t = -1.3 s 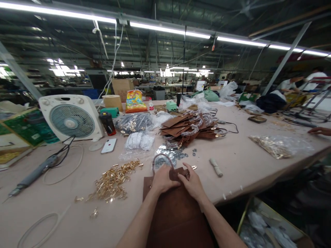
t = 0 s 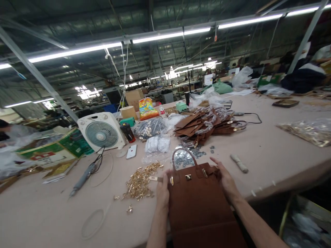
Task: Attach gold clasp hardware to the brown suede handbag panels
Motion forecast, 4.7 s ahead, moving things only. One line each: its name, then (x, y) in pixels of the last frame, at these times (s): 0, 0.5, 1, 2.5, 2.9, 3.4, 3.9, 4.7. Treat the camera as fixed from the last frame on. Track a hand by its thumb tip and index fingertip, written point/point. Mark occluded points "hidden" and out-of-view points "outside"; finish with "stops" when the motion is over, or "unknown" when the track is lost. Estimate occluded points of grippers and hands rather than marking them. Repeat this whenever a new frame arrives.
brown suede handbag panel with beige backing: (198, 208) (210, 209) (212, 209) hidden (244, 224) (199, 212) (190, 216) (183, 215)
left hand: (166, 173)/(170, 170) (179, 173)/(172, 167) (185, 176)/(176, 171) (190, 191)/(174, 175) (179, 193)/(167, 177) (177, 189)/(169, 181) unknown
right hand: (218, 163)/(211, 158) (209, 173)/(206, 159) (209, 176)/(203, 167) (211, 211)/(205, 180) (224, 176)/(210, 180) (206, 168)/(206, 160) (200, 172)/(200, 168) (196, 179)/(191, 174)

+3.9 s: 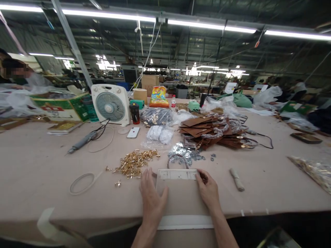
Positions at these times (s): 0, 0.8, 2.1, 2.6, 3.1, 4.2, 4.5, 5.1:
brown suede handbag panel with beige backing: (182, 212) (179, 212) (179, 203) (196, 199) (187, 203) stops
right hand: (197, 174)/(197, 170) (191, 179)/(187, 173) (186, 179)/(181, 173) (212, 171)/(210, 166) (218, 159)/(216, 155) (216, 165)/(213, 162) (208, 165)/(206, 159) (195, 154)/(194, 149)

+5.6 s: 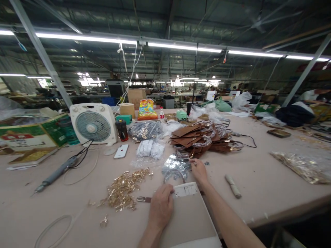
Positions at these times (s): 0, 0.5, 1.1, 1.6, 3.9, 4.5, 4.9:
small silver backing plate: hidden hidden (200, 171) (202, 179) (194, 192) stops
left hand: (168, 195)/(175, 194) (168, 194)/(175, 193) (179, 197)/(178, 189) (199, 198)/(193, 190) (195, 193)/(192, 183) (198, 196)/(192, 184) (198, 200)/(194, 188)
right hand: (191, 163)/(188, 162) (190, 166)/(190, 164) (200, 171)/(199, 169) (203, 184)/(202, 182) (196, 190)/(192, 187) (205, 187)/(201, 185) (224, 188)/(220, 186)

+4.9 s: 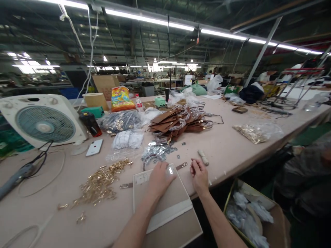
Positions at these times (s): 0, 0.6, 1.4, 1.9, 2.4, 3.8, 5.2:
square silver backing plate: hidden hidden hidden (176, 158) (157, 173) stops
left hand: (173, 175)/(170, 167) (160, 179)/(159, 173) (159, 179)/(157, 170) (161, 181)/(156, 170) (161, 180)/(155, 171) (151, 175)/(153, 170) (149, 176)/(153, 171)
right hand: (193, 161)/(191, 160) (178, 173)/(173, 169) (178, 157)/(177, 154) (173, 158)/(174, 157) (154, 173)/(155, 172) (165, 165)/(164, 162) (163, 154)/(160, 152)

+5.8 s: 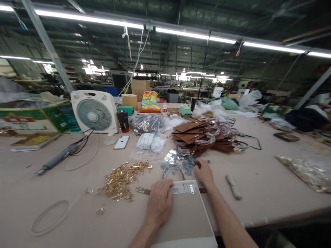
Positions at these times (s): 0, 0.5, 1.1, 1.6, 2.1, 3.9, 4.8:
brown suede handbag panel with beige backing: (184, 231) (184, 231) (183, 235) (178, 235) stops
small silver backing plate: hidden hidden hidden (184, 163) (174, 168) (159, 191) (155, 192)
left hand: (169, 190)/(175, 185) (168, 190)/(173, 184) (154, 182)/(158, 176) (151, 180)/(155, 177) (149, 183)/(155, 180) (165, 207)/(158, 196) (159, 201)/(157, 193)
right hand: (197, 165)/(194, 161) (183, 168)/(181, 167) (184, 169)/(183, 168) (185, 163)/(183, 162) (173, 171)/(172, 167) unknown

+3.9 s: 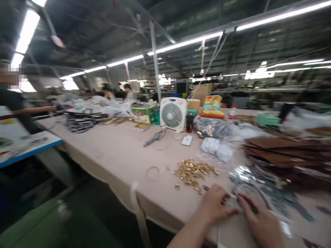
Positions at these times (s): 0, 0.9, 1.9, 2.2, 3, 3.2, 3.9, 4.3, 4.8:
grey wrapped hand tool: outside outside outside outside (308, 211) (302, 215) (295, 214) (300, 227) (314, 238)
left hand: (245, 219)/(234, 204) (235, 209)/(233, 200) (236, 203)/(240, 195) outside/(308, 241) outside/(302, 240) (298, 247)/(299, 238) (294, 244)/(295, 231) (300, 246)/(290, 220) outside/(289, 222)

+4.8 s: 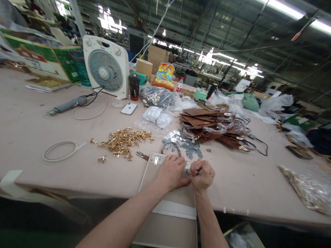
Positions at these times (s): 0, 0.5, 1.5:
grey wrapped hand tool: (196, 171) (194, 163) (193, 164)
right hand: (204, 162)/(197, 171) (201, 151)/(197, 161) (203, 151)/(201, 162)

